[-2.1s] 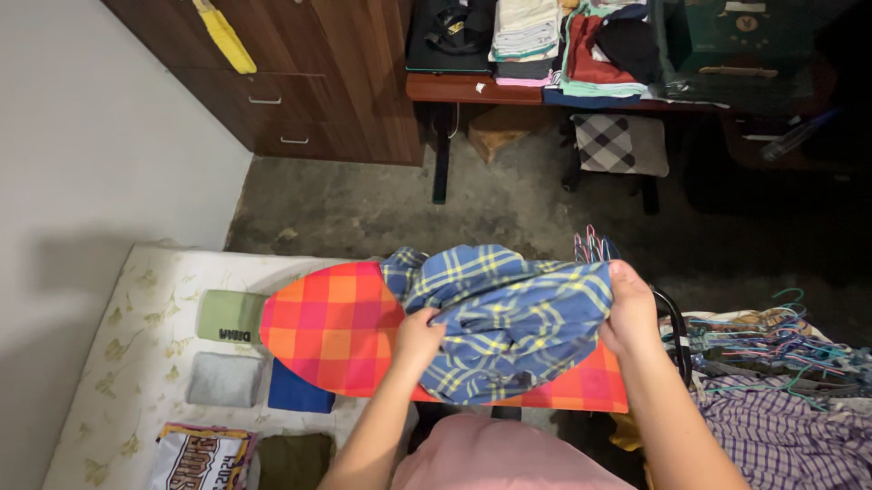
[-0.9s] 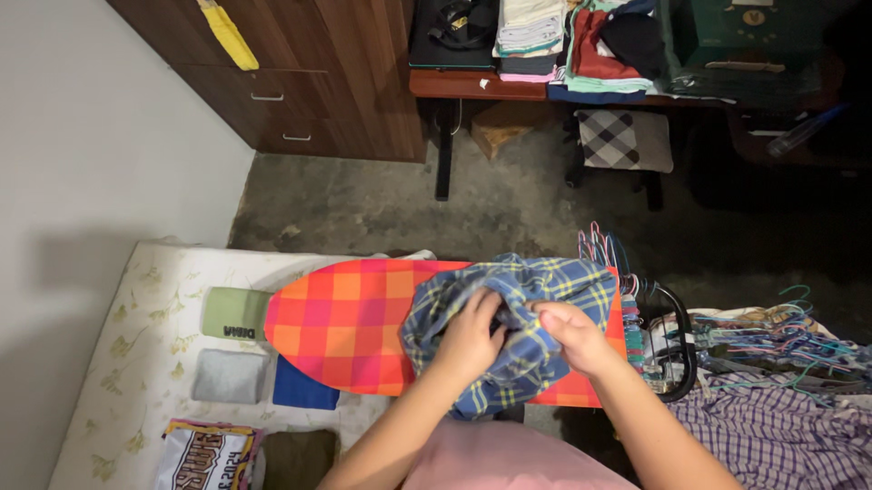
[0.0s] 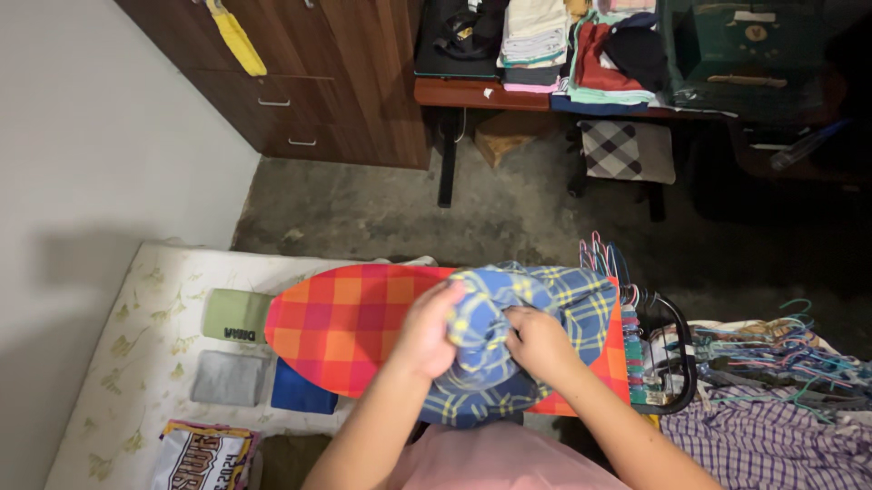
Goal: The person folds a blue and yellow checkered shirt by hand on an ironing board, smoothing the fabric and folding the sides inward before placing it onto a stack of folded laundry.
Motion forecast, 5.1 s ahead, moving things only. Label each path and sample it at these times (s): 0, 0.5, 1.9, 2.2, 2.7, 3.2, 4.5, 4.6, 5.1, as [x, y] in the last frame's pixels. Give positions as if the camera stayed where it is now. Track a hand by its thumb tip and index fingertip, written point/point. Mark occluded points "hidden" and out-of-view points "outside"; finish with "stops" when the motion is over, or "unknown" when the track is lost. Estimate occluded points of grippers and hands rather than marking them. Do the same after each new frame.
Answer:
left hand: [455, 283]/[471, 280] [475, 330]/[469, 310] [488, 323]/[477, 304] [464, 300]/[475, 303] [463, 301]/[476, 311] [505, 324]/[500, 304] [468, 320]/[471, 320] [499, 337]/[498, 331] [511, 325]/[505, 305]
right hand: [505, 330]/[503, 320] [531, 296]/[515, 288] [554, 290]/[533, 294] [552, 302]/[553, 304] [517, 328]/[518, 321] [577, 290]/[570, 292] [588, 294]/[578, 289] [569, 305]/[560, 298] [547, 322]/[525, 318]

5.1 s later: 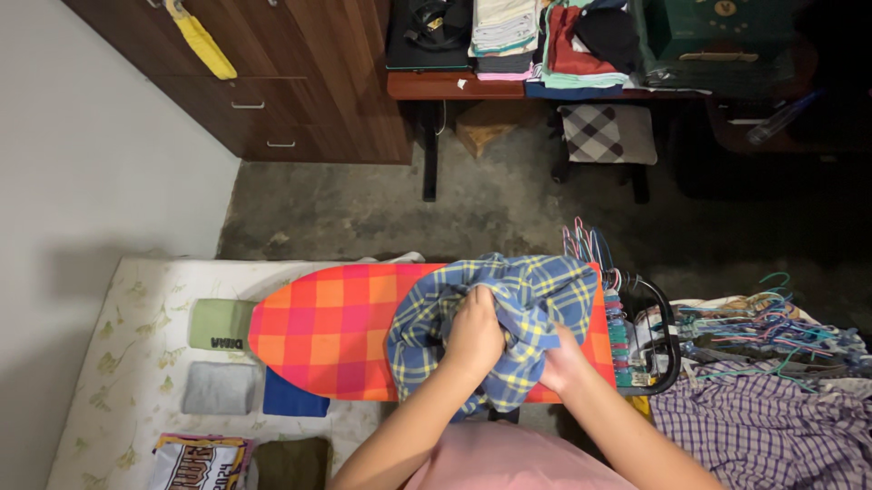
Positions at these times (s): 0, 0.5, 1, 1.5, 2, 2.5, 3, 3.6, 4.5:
blue and yellow plaid garment: [499, 324] [509, 332] [486, 303] [462, 306] [460, 310] [483, 314] [460, 301] [479, 311] [467, 319]
left hand: [496, 315]/[490, 295] [428, 306]/[430, 290] [465, 338]/[450, 316] [464, 394]/[477, 366] [485, 335]/[468, 313] [374, 317]/[386, 304] [376, 244]/[393, 214] [385, 276]/[391, 269] [395, 351]/[404, 337]
right hand: [533, 309]/[512, 307] [617, 282]/[621, 277] [489, 332]/[491, 307] [561, 298]/[554, 286] [502, 300]/[513, 282] [575, 304]/[579, 305] [564, 344]/[514, 323] [596, 330]/[567, 322] [561, 379]/[552, 340]

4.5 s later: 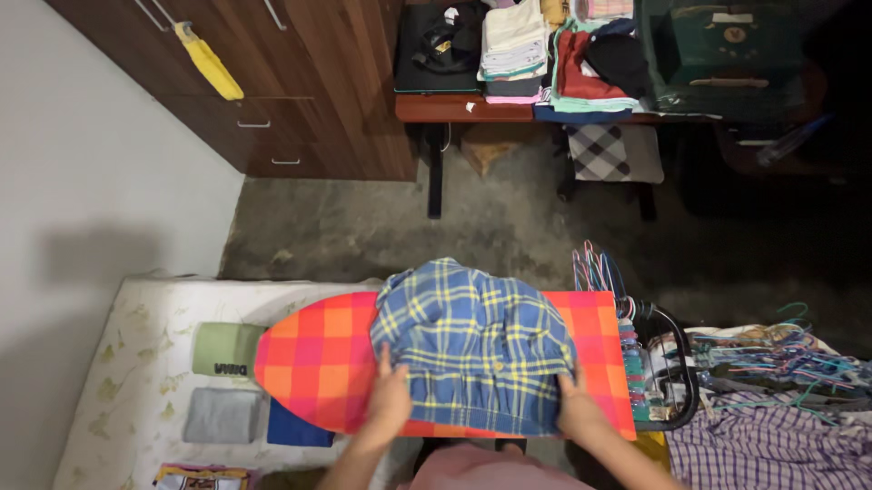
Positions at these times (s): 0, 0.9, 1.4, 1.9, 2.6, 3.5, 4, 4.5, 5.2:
blue and yellow plaid garment: [471, 348] [503, 244] [478, 279] [493, 299] [509, 270] [505, 348] [509, 329] [528, 343] [511, 333]
left hand: [399, 383]/[407, 367] [381, 227]/[387, 209] [380, 260]/[389, 239] [387, 334]/[387, 332] [395, 270]/[386, 265] [450, 348]/[471, 339] [477, 347]/[483, 334] [495, 369]/[506, 355] [489, 335]/[492, 319]
right hand: [570, 412]/[559, 369] [639, 227]/[609, 211] [570, 300]/[592, 294] [612, 364]/[620, 353] [645, 239]/[662, 233] [508, 327]/[485, 310] [553, 337]/[536, 296] [582, 351]/[551, 314] [564, 379]/[550, 364]

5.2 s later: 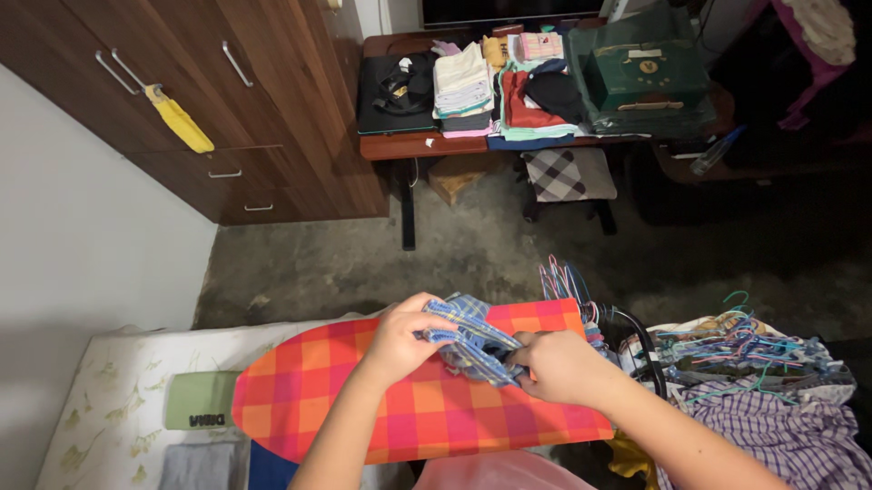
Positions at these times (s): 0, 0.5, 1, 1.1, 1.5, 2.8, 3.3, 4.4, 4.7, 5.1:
blue and yellow plaid garment: [474, 340] [470, 326] [511, 325] [510, 324] [509, 335] [497, 312] [564, 442] outside outside outside
left hand: [453, 344]/[454, 327] [434, 322]/[430, 309] [497, 328]/[493, 303] [512, 333]/[502, 296] [510, 346]/[500, 328] [484, 306]/[474, 278] [514, 457]/[554, 445] outside outside outside
right hand: [528, 379]/[514, 367] [538, 363]/[534, 355] [558, 319]/[543, 296] [518, 343]/[527, 288] [529, 336]/[534, 324] [538, 370]/[542, 350] [557, 427]/[535, 397] outside outside outside

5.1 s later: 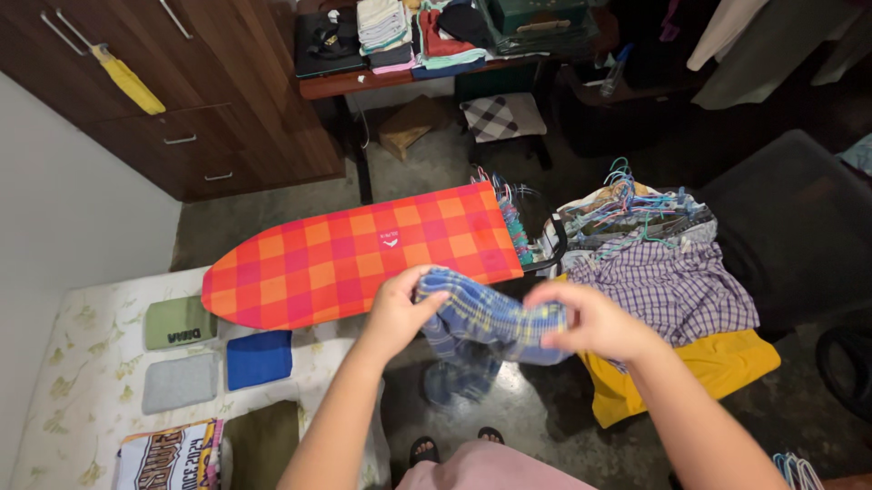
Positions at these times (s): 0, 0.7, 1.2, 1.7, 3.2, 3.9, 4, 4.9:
blue and yellow plaid garment: [482, 329] [472, 349] [462, 351] [451, 347] [479, 339] [454, 284] [478, 295] [466, 317]
left hand: [445, 295]/[444, 277] [484, 324]/[499, 274] [436, 327]/[453, 312] [387, 332]/[393, 317] [388, 338]/[390, 315] [373, 301]/[421, 299] [364, 327]/[427, 317] [384, 314]/[405, 310]
right hand: [541, 338]/[526, 300] [495, 337]/[487, 295] [501, 332]/[493, 361] [527, 328]/[505, 322] [561, 320]/[547, 311] [593, 305]/[573, 283] [570, 279]/[565, 263] [555, 266]/[554, 250]

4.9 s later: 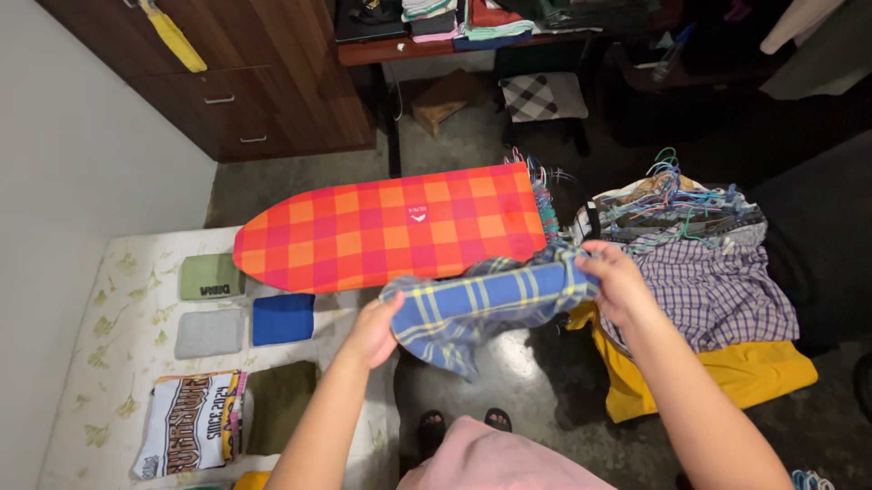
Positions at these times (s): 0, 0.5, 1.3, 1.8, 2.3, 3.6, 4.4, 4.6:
blue and yellow plaid garment: [484, 305] [476, 291] [490, 244] [389, 219] [398, 231] [390, 230] stops
left hand: [402, 294]/[423, 292] [412, 277]/[419, 258] [428, 287]/[436, 263] [309, 272]/[311, 264] [308, 283]/[317, 277] [312, 288]/[310, 279] [316, 287]/[304, 279] [299, 286]/[296, 276]
right hand: [581, 261]/[582, 245] [570, 275]/[570, 223] [566, 170]/[579, 162] [364, 200]/[357, 181] [505, 223]/[501, 229] [485, 233]/[489, 236] [486, 220]/[482, 217] [489, 244]/[498, 239]

